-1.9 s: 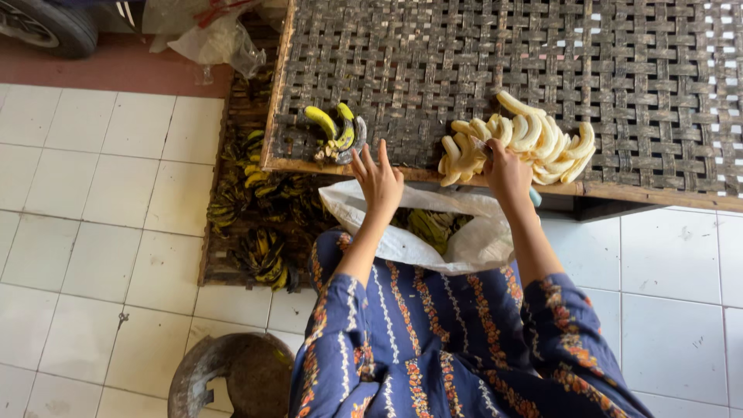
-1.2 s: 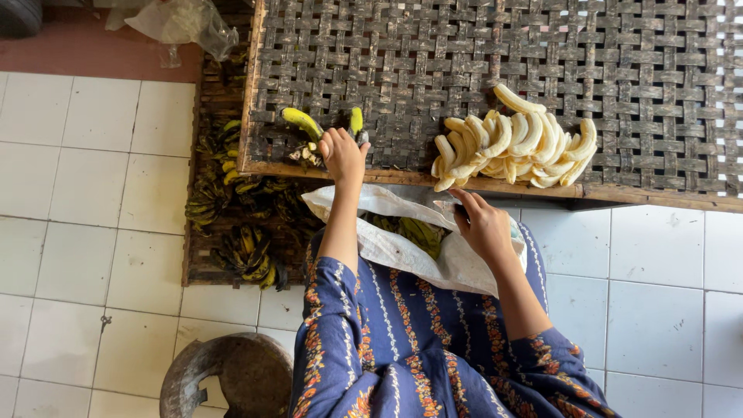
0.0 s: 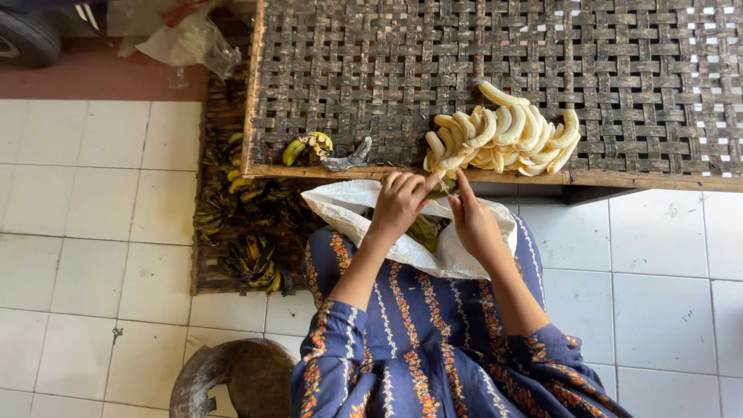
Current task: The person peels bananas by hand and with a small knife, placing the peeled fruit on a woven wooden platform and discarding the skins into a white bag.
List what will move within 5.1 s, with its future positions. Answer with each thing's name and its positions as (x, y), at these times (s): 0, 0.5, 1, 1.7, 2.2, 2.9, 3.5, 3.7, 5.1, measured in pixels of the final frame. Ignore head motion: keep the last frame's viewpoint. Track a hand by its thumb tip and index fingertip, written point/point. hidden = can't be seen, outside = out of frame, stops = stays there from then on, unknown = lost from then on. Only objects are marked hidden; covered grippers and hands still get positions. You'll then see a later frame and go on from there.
small knife with teal handle: (450, 189) (435, 217) (391, 223) (381, 218) (396, 227) (439, 231) (450, 233) hidden hidden
small yellow-green banana: (432, 186) (390, 209) (375, 211) (363, 209) (380, 219) (402, 224) (386, 237) (374, 230) (396, 250)
banana peel: hidden hidden hidden hidden hidden hidden (422, 222) (431, 209) hidden
left hand: (430, 197)/(436, 174) (404, 216)/(406, 203) (370, 204)/(370, 189) (359, 212)/(350, 190) (362, 205)/(376, 198) (391, 236)/(393, 194) (398, 234)/(392, 200) (367, 207)/(368, 200) (376, 224)/(389, 218)
right hand: (450, 197)/(460, 168) (436, 203)/(435, 208) (406, 232)/(395, 210) (402, 239)/(392, 216) (402, 240)/(407, 219) (427, 213)/(422, 224) (445, 210)/(435, 220) (444, 218)/(438, 218) (401, 248)/(390, 223)

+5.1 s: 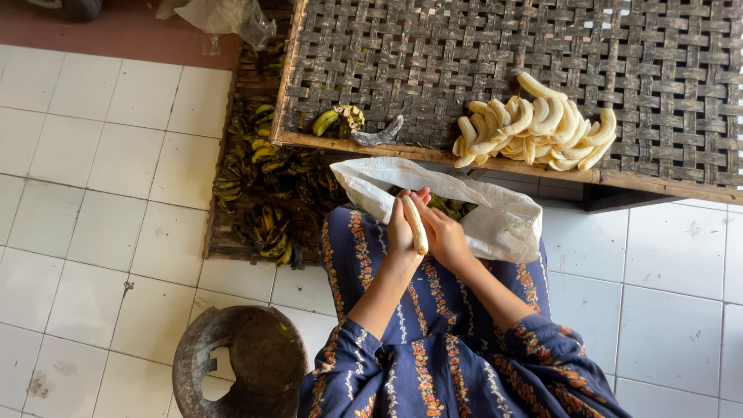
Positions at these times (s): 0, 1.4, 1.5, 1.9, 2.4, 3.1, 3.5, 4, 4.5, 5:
small knife with teal handle: hidden hidden hidden (523, 165) (470, 170) (481, 182) (470, 186) (432, 153) (434, 168) (437, 183)
small yellow-green banana: (414, 224) (483, 154) (520, 136) (514, 120) hidden hidden hidden hidden hidden hidden
shriveled gray-black banana: (381, 135) (381, 135) (381, 135) (386, 133) (352, 118) hidden hidden hidden hidden hidden
curved yellow-green banana: (325, 121) (325, 121) (325, 121) (325, 121) (325, 121) (325, 121) (334, 121) (412, 135) (452, 140) (455, 192)
banana crown stem: (351, 116) (351, 116) (351, 116) (351, 116) (351, 116) (351, 116) (362, 110) (392, 127) (376, 136) hidden
left hand: (397, 197)/(411, 193) (430, 166)/(426, 163) (415, 148)/(405, 140) (387, 143)/(379, 137) (340, 112)/(356, 115) (403, 149)/(402, 138) (370, 129)/(349, 105) (384, 138)/(375, 120) (368, 132)/(368, 117) (432, 181)/(441, 188)
right hand: (420, 221)/(414, 195) (484, 166)/(485, 161) (516, 142)/(522, 129) (504, 152)/(524, 125) (467, 180)/(480, 154) (474, 192)/(480, 170) (469, 196)/(473, 179) (427, 168)/(430, 138) (469, 146)/(469, 133) (459, 201)/(464, 181)

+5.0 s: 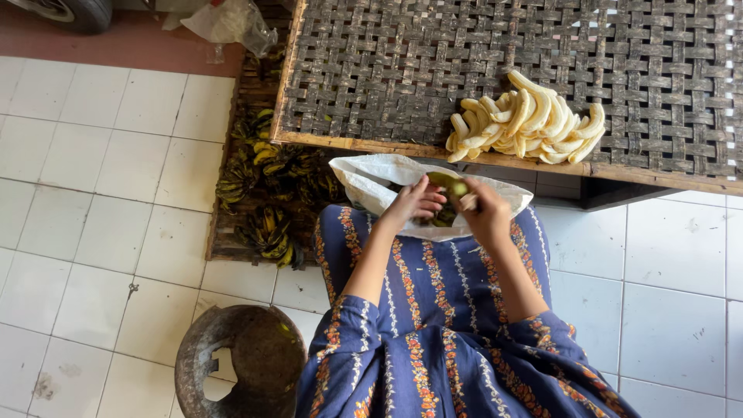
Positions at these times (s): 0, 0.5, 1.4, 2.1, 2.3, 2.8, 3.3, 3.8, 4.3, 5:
small knife with teal handle: (434, 184) (436, 200) hidden hidden (464, 211) (470, 216) (479, 224) (496, 220) (514, 217) (450, 208)
curved yellow-green banana: (446, 185) (423, 193) (375, 181) (431, 195) (435, 202) (437, 202) (448, 199) (424, 189) (425, 210) (427, 214)
banana peel: hidden hidden hidden hidden hidden (450, 201) (470, 196) (423, 184) (483, 196) (443, 232)
left hand: (430, 183)/(439, 191) (424, 198)/(412, 178) (372, 165)/(369, 149) (439, 191)/(438, 176) (429, 202)/(431, 171) (435, 207)/(440, 160) (446, 188)/(444, 161) (414, 184)/(411, 168) (429, 190)/(447, 181) (429, 184)/(448, 188)
right hand: (455, 201)/(460, 181) (439, 203)/(444, 174) (451, 208)/(462, 190) (444, 197)/(445, 198) (462, 189)/(447, 194) (475, 195)/(457, 188) (494, 204)/(478, 193) (420, 220)/(433, 192) (519, 201)/(517, 189) (443, 213)/(451, 186)

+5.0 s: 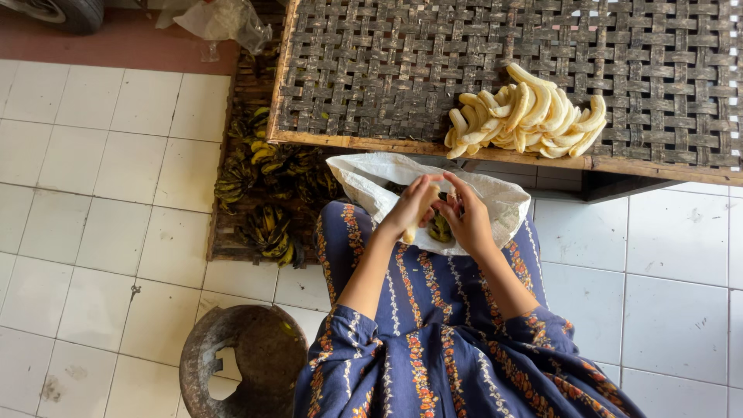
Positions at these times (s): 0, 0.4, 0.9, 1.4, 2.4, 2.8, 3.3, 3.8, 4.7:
small knife with teal handle: (447, 200) (472, 197) (434, 202) hidden hidden (498, 223) (450, 215) (492, 194) (488, 156)
curved yellow-green banana: (420, 211) (414, 202) (398, 193) (390, 191) (409, 214) (426, 210) (428, 199) (488, 156) hidden
left hand: (425, 177)/(444, 179) (419, 166)/(440, 165) (383, 169)/(396, 159) (367, 170)/(377, 163) (394, 188)/(406, 185) (420, 185)/(436, 177) (408, 186)/(403, 177) (426, 193)/(422, 178) (279, 259)/(282, 254)
right hand: (441, 205)/(448, 178) (456, 203)/(459, 184) (436, 218)/(439, 188) (420, 224)/(411, 197) (421, 217)/(411, 193) (459, 177)/(462, 154) (440, 195)/(432, 187) (490, 157)/(494, 164) (485, 155)/(487, 144)

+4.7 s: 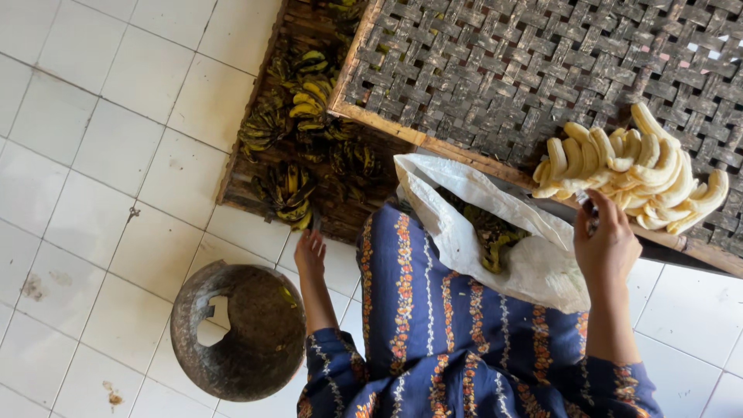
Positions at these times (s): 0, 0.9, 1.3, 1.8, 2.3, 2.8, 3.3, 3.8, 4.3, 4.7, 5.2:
small knife with teal handle: (587, 209) (487, 155) (503, 166) (499, 169) (473, 167) (488, 177) (512, 198) (512, 191) hidden hidden hidden
bunch of black-spotted bananas: (283, 189) (283, 189) (287, 188) (296, 185) (303, 191) (320, 162) (432, 88) (451, 116) (468, 121) (466, 119) (457, 107)
speckled yellow banana: (302, 219) (302, 219) (302, 219) (302, 219) (302, 219) (302, 219) (302, 219) (302, 219) (302, 219) (306, 214) (334, 165)
blackened banana: hidden (317, 252) (317, 252) (317, 252) (317, 252) (317, 252) (317, 252) (317, 252) (317, 237) (324, 224) (341, 194)
left hand: (303, 233)/(304, 226) (288, 219)/(288, 221) (286, 218)/(277, 212) (295, 211)/(281, 209) (306, 202)/(302, 207) (313, 186)/(309, 187) (452, 121)/(451, 108) (336, 192)/(337, 185) (339, 214)/(333, 205) (334, 217)/(322, 208) (359, 200)/(330, 191)
right hand: (584, 206)/(592, 195) (490, 153)/(489, 148) (507, 159)/(510, 157) (506, 164)/(507, 160) (468, 161)/(469, 155) (456, 165)/(460, 159) (510, 182)/(509, 177) (511, 186)/(517, 175) (537, 191)/(559, 181) (531, 196)/(569, 182) (527, 196)/(545, 177)

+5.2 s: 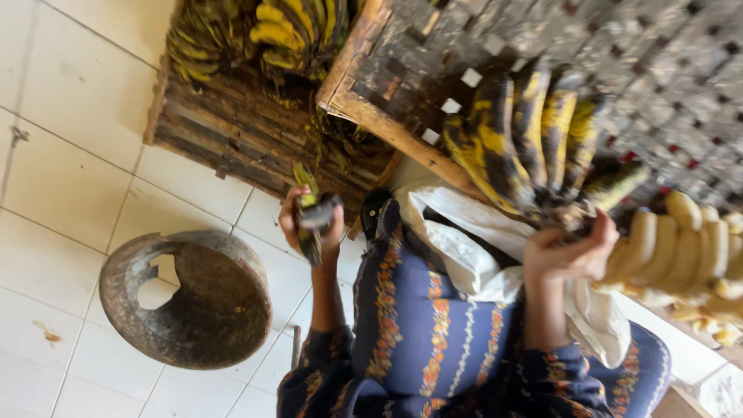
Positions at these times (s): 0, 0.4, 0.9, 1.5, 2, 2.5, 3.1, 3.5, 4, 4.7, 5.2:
small knife with teal handle: hidden (555, 288) (532, 271) hidden hidden (561, 230) (578, 222) (608, 200) (553, 275) (580, 235) hidden
white woven bag: (505, 261) (505, 261) (505, 261) (477, 179) (504, 166) (574, 255) stops
bunch of black-spotted bananas: (534, 145) (648, 61) stops
speckled yellow banana: (306, 186) (551, 195) outside stops
blackened banana: (318, 212) (391, 271) outside hidden hidden hidden hidden hidden hidden hidden hidden
dark overripe banana: (310, 242) (382, 222) (488, 193) (480, 182) (461, 208) (526, 219) (554, 239) (459, 206) (521, 227) (543, 240) (471, 221)
banana peel: hidden hidden hidden hidden hidden hidden hidden hidden hidden (556, 228) (577, 233)
left hand: (341, 205)/(299, 199) (537, 262)/(595, 230) (509, 198)/(506, 164) (487, 207)/(469, 182) (442, 222)/(442, 203) (527, 231)/(534, 200) (546, 255)/(571, 236) (438, 215)/(442, 163) (484, 172)/(514, 168) (573, 275)/(573, 177) (510, 183)/(514, 160)
right hand: (570, 225)/(607, 212) (555, 287)/(568, 275) (520, 283)/(526, 259) (505, 293)/(514, 280) (577, 176)/(615, 138) (572, 259)/(575, 208) (587, 235)/(580, 221) (604, 216)/(577, 208) (543, 290)/(560, 254) (578, 225)/(559, 221) (603, 236)/(596, 225)

